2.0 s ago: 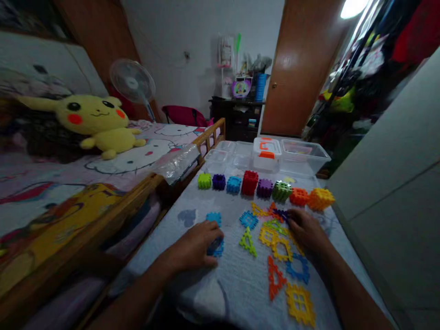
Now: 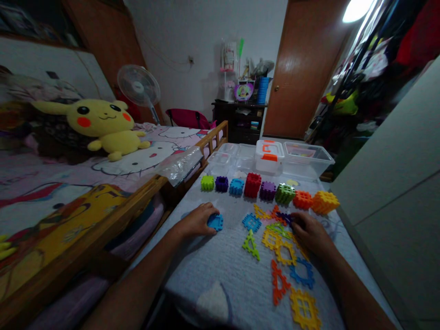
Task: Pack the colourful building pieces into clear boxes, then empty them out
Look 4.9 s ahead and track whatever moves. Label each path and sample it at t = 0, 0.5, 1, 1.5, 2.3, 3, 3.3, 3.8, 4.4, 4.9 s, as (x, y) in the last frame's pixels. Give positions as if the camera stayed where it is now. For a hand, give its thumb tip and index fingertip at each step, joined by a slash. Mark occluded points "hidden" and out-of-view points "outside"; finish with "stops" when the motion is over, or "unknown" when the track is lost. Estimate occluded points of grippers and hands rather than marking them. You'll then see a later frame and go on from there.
light blue square piece: (215, 221) (223, 198) (237, 181) stops
light blue square piece: (215, 225) (223, 201) (237, 183) (238, 182) hidden hidden hidden hidden hidden hidden
light blue window square piece: (252, 223) (252, 223) (252, 223) (252, 223) (253, 223) (243, 223) (236, 230) (236, 229) (235, 229) (235, 219)
dark purple triangle piece: (284, 217) (284, 217) (284, 217) (284, 217) (284, 217) (284, 217) (284, 217) (286, 220) (286, 220) (292, 226)
left hand: (214, 232)/(219, 217) (223, 208)/(227, 194) (234, 188)/(239, 177) (235, 188)/(241, 176) (245, 229)/(254, 221) (240, 222)/(242, 222) (237, 219)/(239, 220) (235, 218)/(239, 215) (235, 240)/(242, 222) (236, 225)/(238, 212)

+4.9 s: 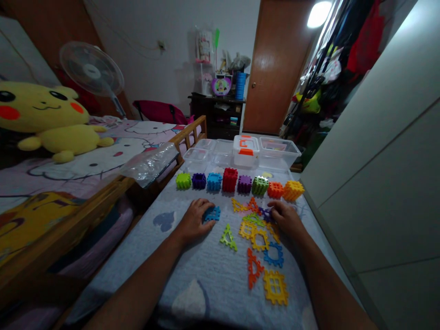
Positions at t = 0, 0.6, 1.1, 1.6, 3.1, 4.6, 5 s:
light blue window square piece: (212, 214) (212, 213) (211, 214) (212, 178) (215, 176) stops
blue square piece with round hole: (273, 254) (273, 254) (273, 254) (273, 254) (273, 254) (277, 249) (215, 224)
yellow square piece with round hole: (259, 239) (257, 238) (258, 244) (257, 242) (259, 236) (262, 208) (260, 213)
left hand: (214, 221)/(216, 208) (213, 219)/(215, 208) (213, 221)/(214, 206) (212, 186)/(213, 172) (224, 234)/(232, 219) (270, 251)/(269, 254) (213, 217)/(220, 215)
right hand: (272, 210)/(267, 208) (259, 249)/(257, 235) (262, 236)/(257, 233) (260, 231)/(258, 230) (264, 229)/(264, 229) (264, 216)/(263, 201) (262, 220)/(258, 207)

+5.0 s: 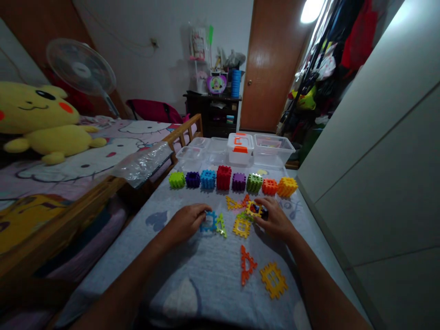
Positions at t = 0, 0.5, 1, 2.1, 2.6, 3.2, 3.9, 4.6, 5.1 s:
blue square piece with round hole: (208, 222) (200, 228) (199, 224) (208, 175) stops
yellow square piece with round hole: (254, 210) (247, 214) (251, 215) (254, 212) (253, 211) (260, 210) (268, 209) (278, 209) (278, 209)
yellow square piece: (241, 227) (241, 227) (241, 227) (241, 227) (241, 227) (246, 229) (268, 212) (279, 212) (279, 212)
left hand: (205, 215)/(213, 213) (199, 240)/(204, 219) (199, 232)/(202, 217) (207, 181)/(209, 169) (220, 216)/(223, 210) stops
right hand: (256, 217)/(253, 204) (244, 240)/(245, 232) (251, 221)/(244, 221) (255, 219)/(250, 216) (256, 219)/(253, 207) (253, 243)/(248, 225) (268, 216)/(269, 206) (280, 233)/(276, 225) (282, 283)/(274, 268)

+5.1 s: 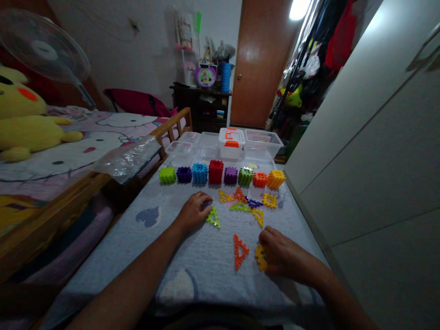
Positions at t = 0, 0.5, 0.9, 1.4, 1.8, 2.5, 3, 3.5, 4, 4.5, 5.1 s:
yellow square piece with round hole: (269, 200) (269, 200) (269, 200) (269, 200) (267, 199) (276, 172) (275, 174) hidden hidden hidden hidden
yellow square piece: (269, 203) (269, 203) (269, 203) (268, 202) (267, 201) (276, 174) (275, 178) hidden hidden hidden hidden
yellow window square piece: (262, 258) (254, 242) (259, 231) (268, 198) (267, 199) (276, 171) (275, 175) (279, 172) stops
orange triangle piece: (239, 195) (239, 195) (239, 195) (239, 195) (239, 195) (239, 195) (239, 195) (238, 195) (239, 194) (236, 200) (229, 213)
right hand: (271, 264)/(264, 252) (254, 255)/(258, 247) (259, 240)/(252, 221) (266, 206)/(265, 194) (267, 206)/(265, 199) (281, 178)/(275, 169) (271, 182)/(268, 172) (240, 199)/(239, 191) (241, 197)/(238, 188) (240, 202)/(236, 197) (235, 210)/(229, 206)

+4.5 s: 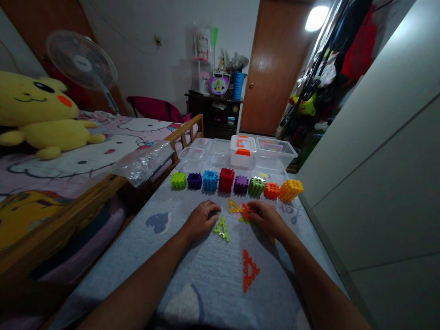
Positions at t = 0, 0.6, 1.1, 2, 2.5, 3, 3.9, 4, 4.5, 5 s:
orange triangle piece: (246, 212) (239, 225) (238, 223) (239, 221) stops
orange triangle piece: (249, 270) (249, 270) (249, 270) (248, 269) (246, 235) (243, 220) stops
right hand: (251, 214)/(246, 209) (245, 222)/(238, 217) (246, 222)/(238, 219) (256, 262)/(243, 248) (250, 235)/(243, 235) (246, 228)/(243, 206) (242, 228)/(242, 219) (243, 228)/(242, 220) (248, 226)/(242, 215) (251, 222)/(247, 221)

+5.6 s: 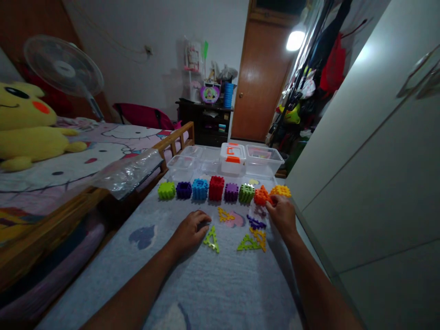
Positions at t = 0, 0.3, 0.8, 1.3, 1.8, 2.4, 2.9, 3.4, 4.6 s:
dark purple triangle piece: (256, 223) (256, 223) (256, 223) (255, 222) (242, 221) (239, 221) (224, 239) (202, 219) (182, 186)
left hand: (207, 227)/(211, 224) (207, 228)/(212, 224) (207, 228)/(212, 223) (207, 228)/(211, 224) (207, 229)/(211, 224) (207, 227)/(212, 222) (216, 237)/(222, 234) (194, 220)/(198, 219) (179, 191)/(178, 190)
right hand: (268, 201)/(268, 200) (267, 199)/(268, 201) (266, 198)/(268, 198) (261, 229)/(253, 222) (244, 224)/(242, 220) (247, 226)/(246, 226) (238, 238)/(234, 236) (240, 230)/(238, 219) (245, 226)/(242, 222)

